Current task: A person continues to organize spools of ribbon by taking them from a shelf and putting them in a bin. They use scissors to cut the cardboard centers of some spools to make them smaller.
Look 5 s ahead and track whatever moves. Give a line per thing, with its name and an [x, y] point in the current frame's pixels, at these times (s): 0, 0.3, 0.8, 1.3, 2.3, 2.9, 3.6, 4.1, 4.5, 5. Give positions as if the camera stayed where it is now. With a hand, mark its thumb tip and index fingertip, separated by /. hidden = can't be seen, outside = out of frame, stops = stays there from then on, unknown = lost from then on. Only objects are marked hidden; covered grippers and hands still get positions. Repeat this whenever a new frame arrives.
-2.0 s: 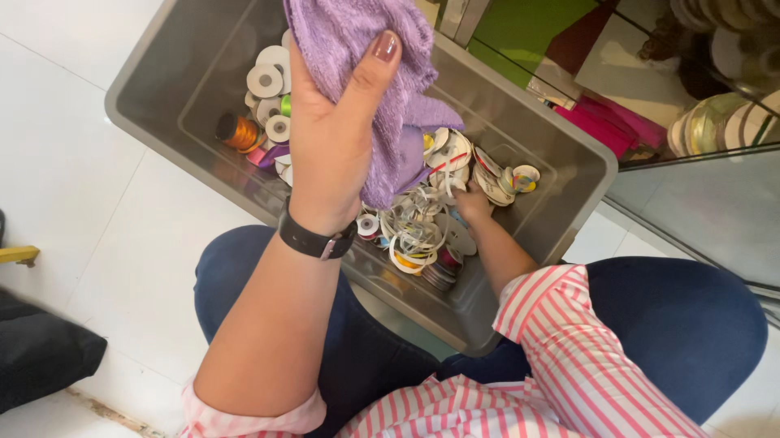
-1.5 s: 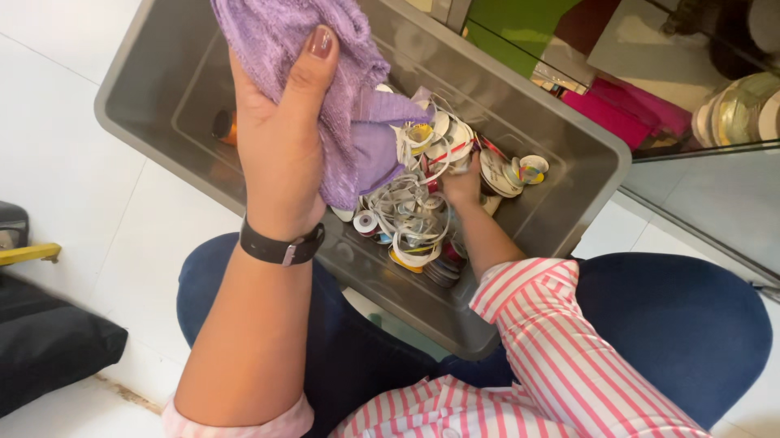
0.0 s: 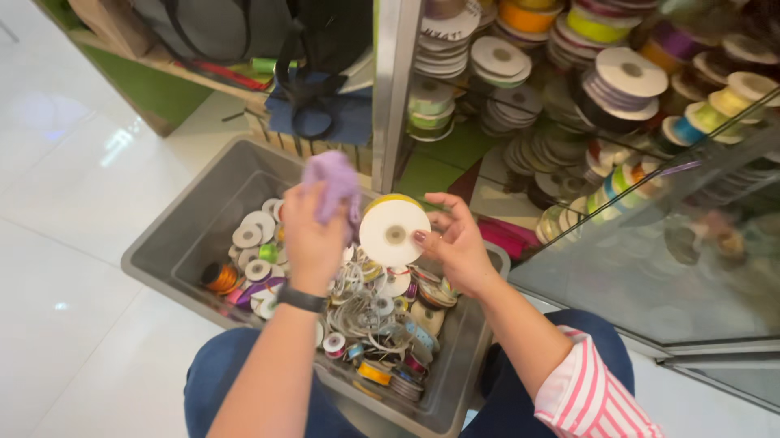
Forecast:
purple cloth: [334, 189] [391, 279] [385, 226] [349, 211] [350, 210] stops
yellow ribbon spool: [394, 229] [401, 222] [401, 205] [451, 167] [621, 66] [623, 62] hidden hidden hidden hidden
lavender ribbon spool stack: [625, 84] [625, 84] [625, 84] [625, 84] [625, 84] [625, 84] [622, 95] [619, 104] [616, 95] [607, 92]
left hand: [343, 209]/[327, 191] [361, 200]/[387, 206] [393, 249]/[402, 230] [364, 210]/[342, 204] [359, 211]/[347, 202] stops
right hand: [414, 233]/[429, 198] [421, 223]/[427, 198] [413, 223]/[426, 202] [469, 187]/[472, 175] [600, 90]/[612, 61] [600, 86]/[619, 33] [575, 84]/[579, 52] [553, 90]/[576, 33] [638, 116]/[586, 80] [632, 133]/[579, 78]

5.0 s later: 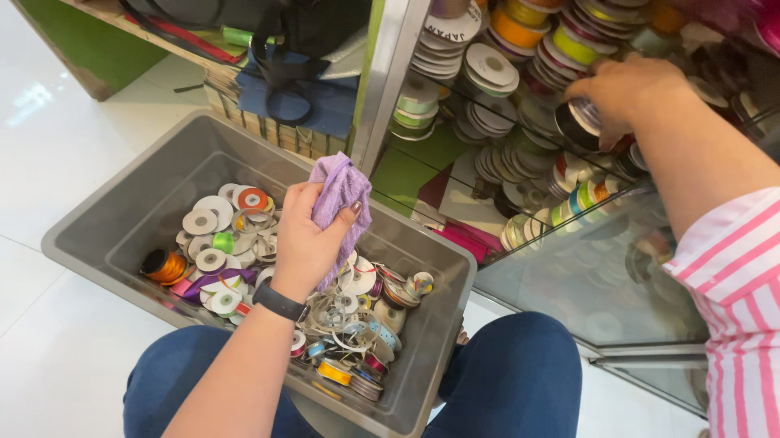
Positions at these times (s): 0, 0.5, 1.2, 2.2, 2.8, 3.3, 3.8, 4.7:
purple cloth: [341, 204] [343, 203] [340, 202] [338, 200] [359, 223] [360, 222] [358, 224] [358, 214]
lavender ribbon spool stack: [589, 113] [595, 109] [604, 103] hidden hidden hidden hidden [619, 107]
black ribbon spool: [578, 125] [566, 109] [583, 111] hidden hidden hidden hidden [598, 118]
left hand: [351, 209]/[338, 191] [353, 209]/[339, 193] [351, 212]/[336, 192] [346, 210]/[330, 186] [362, 241]/[357, 220] [359, 243]/[357, 222] [361, 247]/[356, 223] [361, 234]/[354, 214]
right hand: [609, 154]/[566, 96] [555, 141]/[554, 66] [587, 102]/[657, 92] [494, 175]/[554, 146] [414, 258]/[409, 230] [391, 315]/[388, 314] [391, 303]/[390, 299] [374, 275]/[377, 277]

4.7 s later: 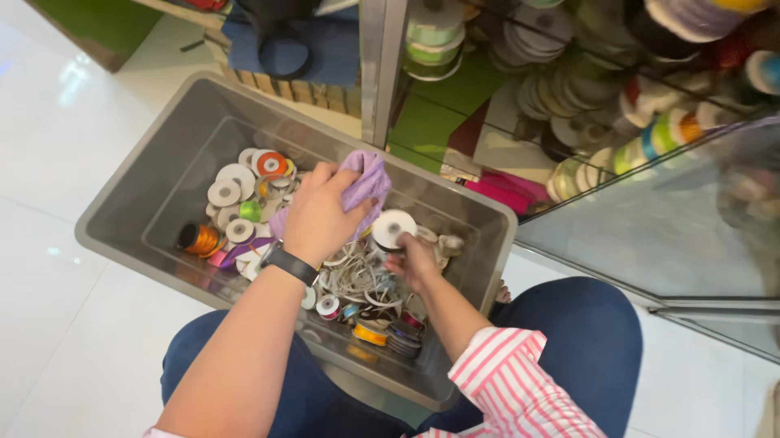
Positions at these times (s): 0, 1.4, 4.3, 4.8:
purple cloth: [362, 183] [360, 238] [363, 221] [367, 225]
dark brown ribbon spool: [394, 230] [397, 208] hidden [596, 31]
left hand: [368, 205]/[358, 183] [343, 184]/[358, 172] [346, 182]/[363, 177] [353, 188]/[367, 181]
right hand: [395, 238]/[399, 239] [419, 207]/[416, 181] outside [556, 62]/[624, 31]

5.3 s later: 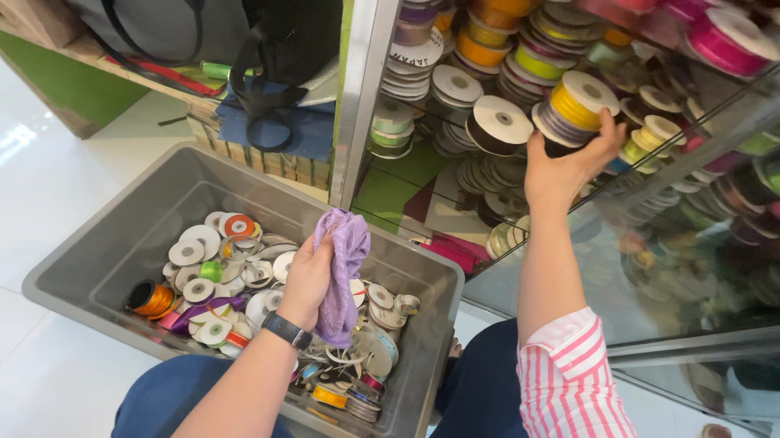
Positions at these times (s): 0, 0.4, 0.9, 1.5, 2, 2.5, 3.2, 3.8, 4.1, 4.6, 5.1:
yellow ribbon spool: [584, 101] [580, 97] [595, 97] [547, 79] [550, 74] [594, 84] [610, 92] stops
dark brown ribbon spool: [500, 125] [500, 125] [500, 125] [500, 125] [507, 120] [548, 134] [553, 146] stops
lavender ribbon spool stack: [565, 123] [562, 119] [574, 118] [533, 107] [531, 102] [576, 114] [589, 119] stops
black ribbon spool: [555, 137] [550, 132] [562, 128] [522, 117] [517, 113] [559, 126] [555, 131] stops
right hand: [539, 134]/[603, 110] [535, 134]/[599, 95] [547, 120]/[616, 101] [511, 116]/[571, 80] [489, 115]/[573, 79] [518, 133]/[630, 104] [464, 134]/[469, 130] [509, 112]/[505, 107] [508, 118]/[520, 107] [520, 116]/[529, 103] [513, 165]/[507, 106]

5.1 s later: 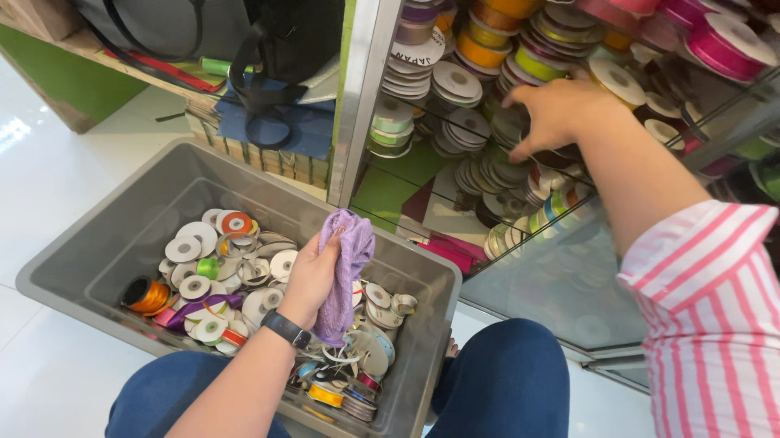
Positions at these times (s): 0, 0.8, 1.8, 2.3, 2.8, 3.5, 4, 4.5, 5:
yellow ribbon spool: [613, 83] [613, 83] [613, 83] [613, 83] [613, 83] [613, 83] [613, 83] [613, 83] [573, 88]
dark brown ribbon spool: [555, 153] [554, 146] [540, 136] [547, 126] [537, 121] [569, 119] hidden hidden hidden
lavender ribbon spool stack: [590, 114] [590, 114] [590, 114] [590, 114] [590, 114] [590, 114] [590, 114] [590, 114] [559, 118]
right hand: [514, 163]/[508, 105] [528, 128]/[543, 129] [530, 170]/[542, 109] [524, 127]/[543, 103] [526, 137]/[536, 110] [567, 136]/[581, 101] unknown

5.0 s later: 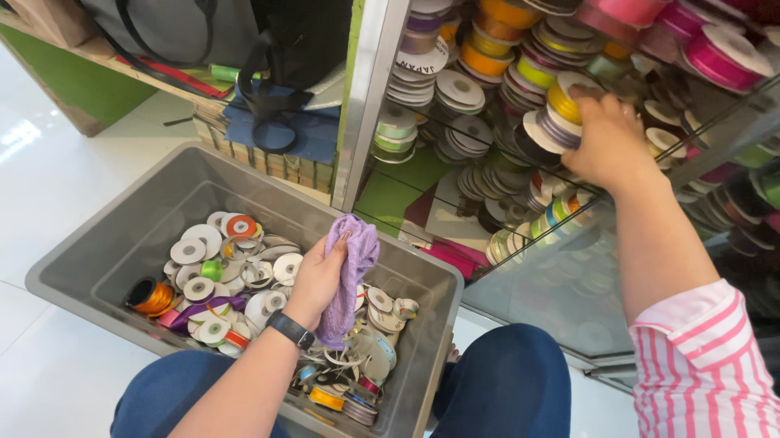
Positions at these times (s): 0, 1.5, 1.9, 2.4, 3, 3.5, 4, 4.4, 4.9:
yellow ribbon spool: [572, 97] [556, 103] [575, 115] [574, 115] [555, 134] [541, 148] [541, 148] [541, 148] hidden
lavender ribbon spool stack: [558, 127] [540, 130] [562, 130] [556, 128] hidden hidden [560, 129] hidden hidden
black ribbon spool: [540, 141] [540, 141] [540, 141] [540, 141] [542, 144] [552, 121] [612, 100] [518, 107] [514, 146]
right hand: [565, 155]/[577, 86] [546, 126]/[569, 104] [554, 126]/[589, 110] [513, 179]/[534, 140] [539, 169]/[561, 149] [560, 135]/[584, 109] [597, 106]/[616, 68] [518, 107]/[540, 69] [523, 139]/[527, 105]

